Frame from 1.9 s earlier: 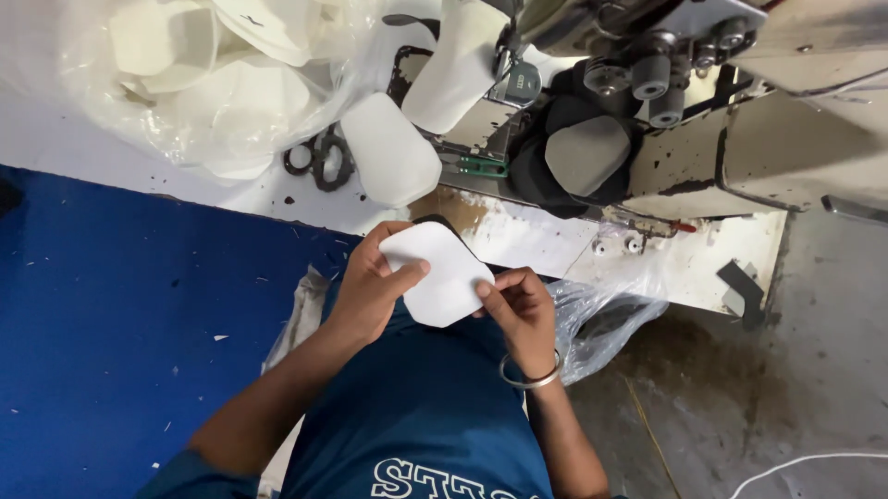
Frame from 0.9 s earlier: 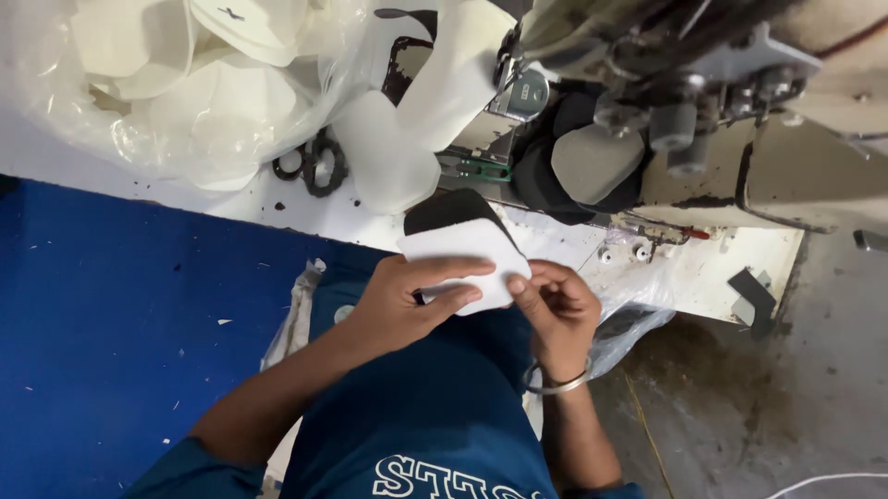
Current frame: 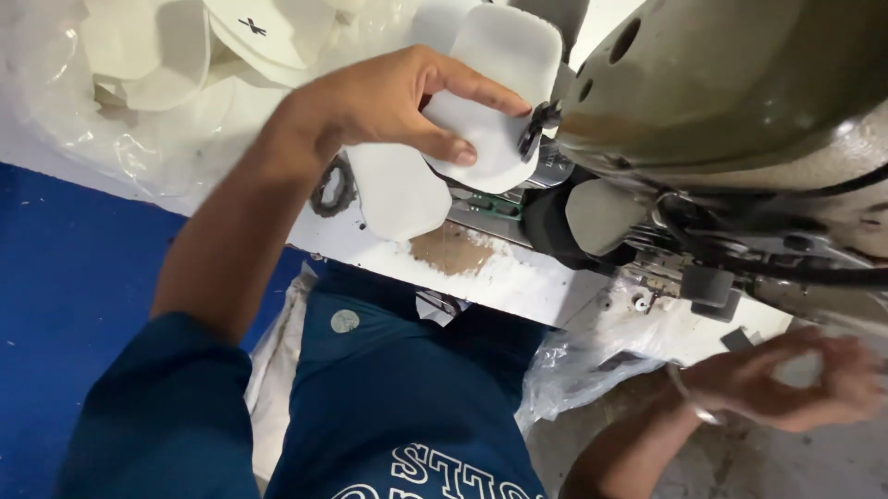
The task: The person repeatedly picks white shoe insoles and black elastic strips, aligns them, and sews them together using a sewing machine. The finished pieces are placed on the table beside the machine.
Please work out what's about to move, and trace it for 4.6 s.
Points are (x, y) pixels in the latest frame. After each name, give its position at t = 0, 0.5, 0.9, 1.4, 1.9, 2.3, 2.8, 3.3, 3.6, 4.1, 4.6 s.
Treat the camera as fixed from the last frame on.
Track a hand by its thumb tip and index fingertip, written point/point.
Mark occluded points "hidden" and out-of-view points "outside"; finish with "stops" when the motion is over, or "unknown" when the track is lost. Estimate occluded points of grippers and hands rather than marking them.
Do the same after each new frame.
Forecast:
white insole piece: (494, 97) (480, 98) (453, 97) (476, 105) (488, 120) (512, 140) (515, 113) (486, 164) stops
clear plastic bag of white insoles: (180, 90) (180, 90) (180, 90) (180, 90) (180, 90) (180, 90) (180, 90) (180, 90) (180, 90) (223, 14) outside
white insole with black backing: (551, 45) (551, 45) (551, 45) (551, 45) (551, 45) (551, 45) (551, 45) (476, 74) (427, 149) hidden hidden
left hand: (471, 166)/(521, 105) (472, 179)/(521, 107) (495, 174)/(495, 94) (491, 172)/(489, 121) (501, 179)/(495, 130) (509, 206)/(503, 148) (469, 177)/(471, 154) (505, 91)/(501, 73) (212, 133)/(129, 100) outside (137, 85)/(80, 40)
right hand: (816, 337)/(837, 345) (648, 306)/(662, 303) (529, 272)/(533, 270) (519, 266)/(525, 271) (528, 268)/(533, 272) (825, 341)/outside (780, 293)/(857, 346) (796, 313)/(818, 328) (596, 294)/(615, 281) (275, 160)/(289, 96) (239, 88)/(238, 65)

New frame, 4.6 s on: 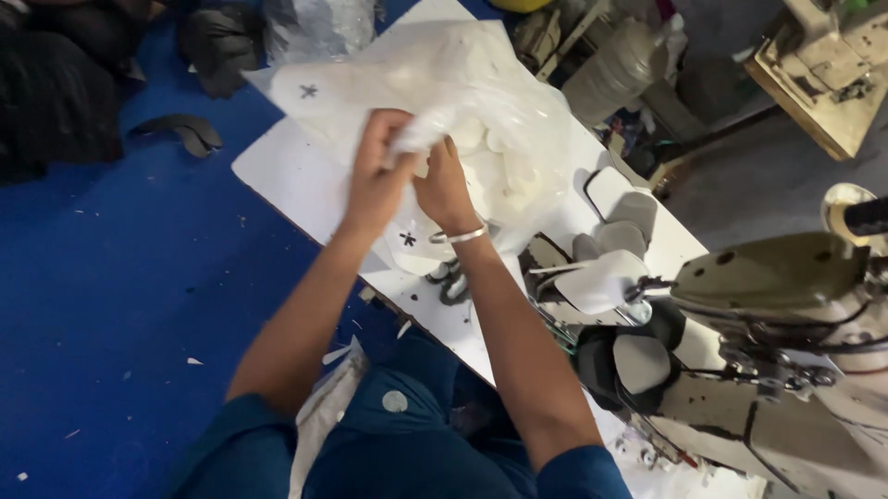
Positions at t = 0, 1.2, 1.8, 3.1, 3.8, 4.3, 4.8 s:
clear plastic bag of white insoles: (458, 132) (499, 162) (485, 166) (502, 177) (533, 189) stops
stack of white insoles: hidden (505, 153) (461, 207) (508, 160) (513, 148) (505, 231) (519, 208)
left hand: (415, 157)/(411, 126) (404, 92)/(393, 56) (459, 258)/(468, 230) (482, 141)/(505, 96) (466, 134)/(495, 99) (475, 257)/(498, 175) (492, 219)/(489, 173)
right hand: (409, 174)/(417, 162) (539, 196)/(563, 144) (478, 225)/(509, 174) (492, 328)/(500, 307) (505, 386)/(508, 367) (502, 383)/(509, 362) (538, 401)/(548, 389)

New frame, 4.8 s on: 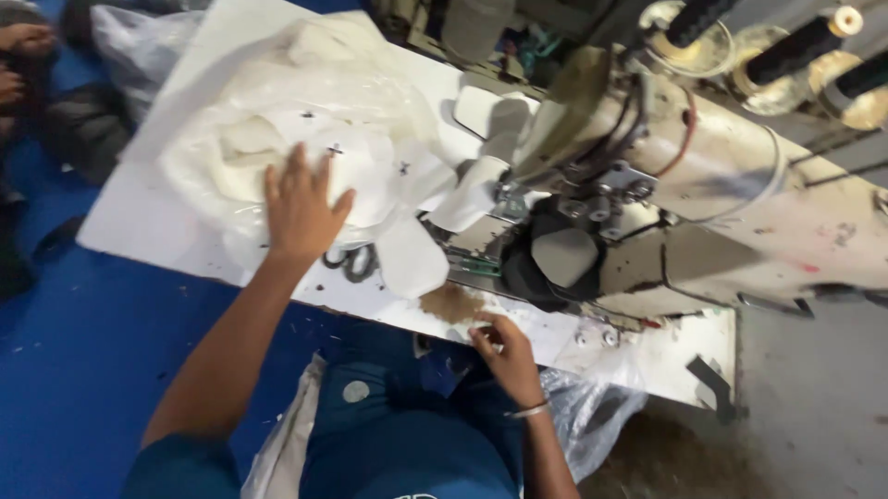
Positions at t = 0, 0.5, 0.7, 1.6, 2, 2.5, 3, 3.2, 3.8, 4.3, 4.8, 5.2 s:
white insole piece: hidden (353, 169) (330, 151) (475, 314) (480, 311) (443, 314) (435, 330) (430, 325) (431, 334) (443, 315) (444, 207) (437, 170)
black fabric piece: (565, 255) (570, 239) (588, 256) (443, 343) (450, 342) (437, 314) (423, 286) (459, 307) (427, 287) (432, 272) hidden hidden
stack of white insoles: (358, 173) (366, 179) (366, 179) (338, 164) (349, 161) stops
left hand: (352, 195)/(326, 154) (335, 181)/(309, 141) (324, 164)/(298, 136) (407, 192)/(394, 153) (315, 169)/(282, 143) (435, 322)/(436, 306) (428, 324)/(428, 312) (425, 318)/(424, 309) (430, 328)/(415, 296) (455, 338)/(462, 319) (464, 229)/(459, 194) (445, 203)/(459, 170)
right hand: (473, 334)/(478, 320) (553, 261)/(559, 253) (605, 271)/(619, 265) (494, 332)/(480, 330) (502, 330)/(485, 327) (463, 335)/(451, 334) (478, 338)/(462, 343) (468, 352)/(471, 349) (468, 361)/(473, 340) (480, 350)/(491, 330) (480, 239)/(486, 220) (789, 354)/(787, 335)

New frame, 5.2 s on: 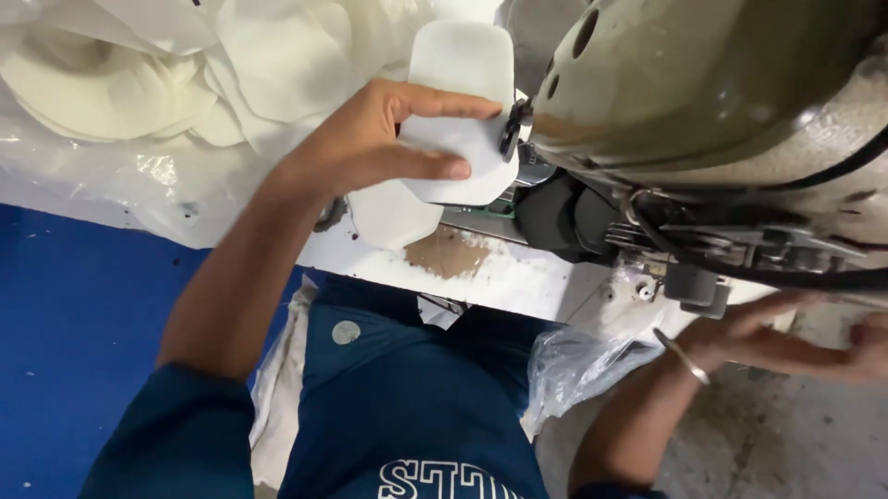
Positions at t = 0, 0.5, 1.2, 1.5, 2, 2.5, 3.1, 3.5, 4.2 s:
white insole piece: (459, 111) (470, 109) (439, 132) (451, 118) (440, 140) (463, 160) (453, 117) (484, 122) (484, 122)
left hand: (467, 175)/(496, 111) (479, 173)/(505, 85) (474, 177)/(467, 127) (489, 160)/(478, 107) (482, 194)/(474, 157) (531, 236)/(496, 167) (455, 89)/(463, 76) (469, 164)/(455, 128) (612, 229)/(611, 201)
right hand: outside (586, 296)/(591, 294) (520, 272)/(524, 274) (521, 273)/(526, 275) (598, 292)/(636, 282) (847, 301)/outside (678, 257)/(703, 248) (635, 215)/(653, 193) (765, 250)/(762, 250)

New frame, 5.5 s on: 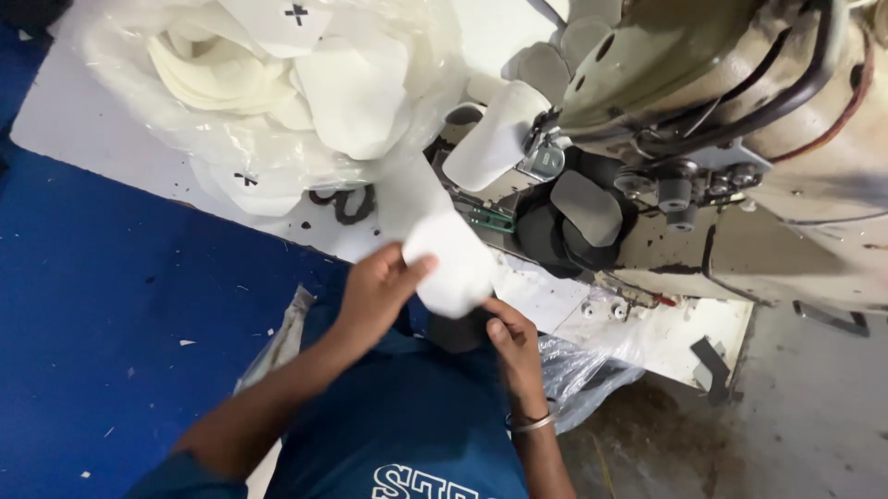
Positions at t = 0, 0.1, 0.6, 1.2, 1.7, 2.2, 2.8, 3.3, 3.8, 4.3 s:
white insole piece: (450, 263) (458, 288) (466, 298) (464, 307) (467, 302) (470, 308) (480, 299) (495, 194) (491, 124) (498, 111)
black fabric piece: (461, 330) (461, 343) (467, 249) (460, 254) (468, 249) (455, 258) (465, 247) (459, 156) (472, 69) (460, 167)
left hand: (427, 259)/(427, 251) (439, 284)/(444, 279) (451, 290)/(452, 278) (452, 295)/(448, 270) (454, 291)/(448, 264) (460, 296)/(437, 242) (477, 327)/(479, 313) (507, 230)/(509, 177) (487, 171)/(511, 123) (477, 156)/(525, 105)
right hand: (488, 318)/(479, 299) (486, 315)/(476, 300) (494, 326)/(486, 318) (498, 338)/(507, 339) (499, 340)/(515, 320) (498, 342)/(503, 319) (513, 333)/(516, 311) (535, 233)/(545, 208) (774, 291)/(808, 301) (762, 320)/(790, 328)

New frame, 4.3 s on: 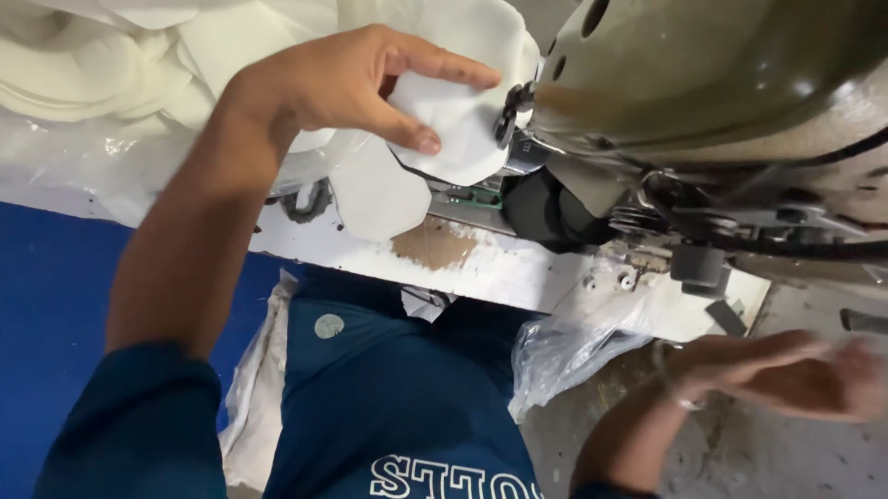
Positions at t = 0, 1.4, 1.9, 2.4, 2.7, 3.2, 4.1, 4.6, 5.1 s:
white insole piece: (458, 90) (438, 91) (449, 139) (486, 130) (436, 110) (464, 129) stops
black fabric piece: (413, 169) (342, 70) (356, 180) (398, 183) hidden hidden hidden hidden hidden
white insole piece: hidden hidden hidden hidden hidden hidden (277, 140) (434, 291) (433, 304)
black fabric piece: (590, 183) (590, 183) (590, 183) hidden hidden hidden (462, 314) (456, 269) (420, 261)
left hand: (434, 154)/(495, 76) (471, 139)/(458, 75) (480, 191)/(465, 140) (496, 203)/(497, 138) (428, 158)/(423, 132) (483, 132)/(485, 100) (294, 174)/(285, 162) (421, 303)/(428, 285) (417, 313)/(416, 286)
right hand: (787, 318)/(820, 328) (498, 262)/(504, 264) (777, 292)/(838, 314) (805, 276)/(867, 307) (731, 258)/(783, 266) (620, 204)/(636, 192) (480, 318)/(481, 296) (473, 332)/(461, 316) (465, 343)/(478, 336)

